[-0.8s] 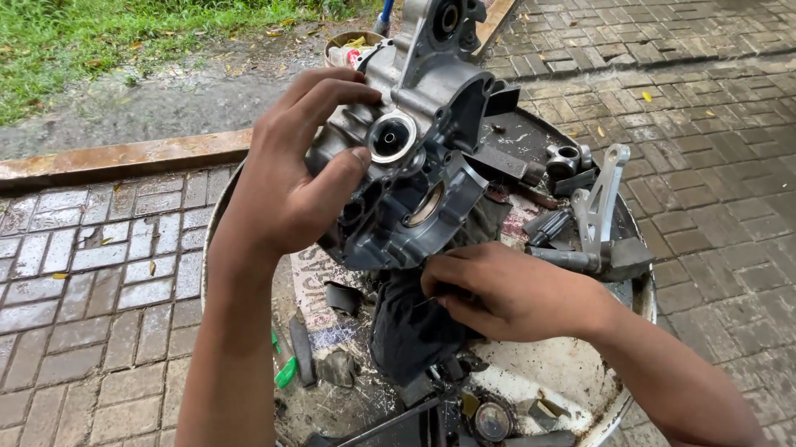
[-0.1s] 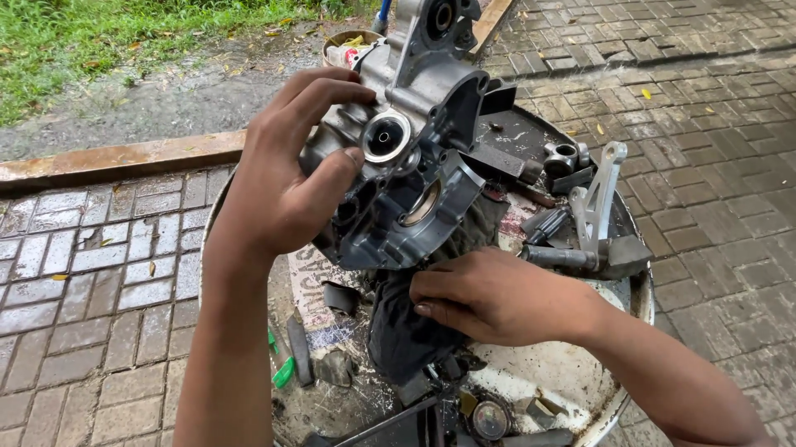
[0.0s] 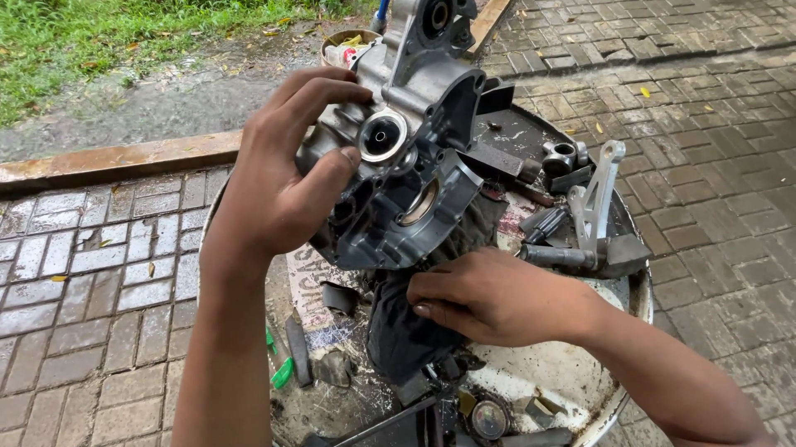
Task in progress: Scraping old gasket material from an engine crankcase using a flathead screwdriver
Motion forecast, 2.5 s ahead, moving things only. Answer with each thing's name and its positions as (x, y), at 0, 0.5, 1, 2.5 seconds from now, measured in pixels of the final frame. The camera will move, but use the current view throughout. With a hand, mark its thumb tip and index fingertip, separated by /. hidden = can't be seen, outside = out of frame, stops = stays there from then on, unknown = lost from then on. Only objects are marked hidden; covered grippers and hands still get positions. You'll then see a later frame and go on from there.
small thin metal scraper tool: hidden hidden (441, 181) (446, 159)
left hand: (346, 161)/(371, 103) (346, 152)/(372, 96) (352, 154)/(377, 97) (361, 172)/(385, 111)
right hand: (418, 313)/(425, 315) (420, 330)/(442, 320) (468, 207)/(446, 196) (462, 160)/(454, 171)

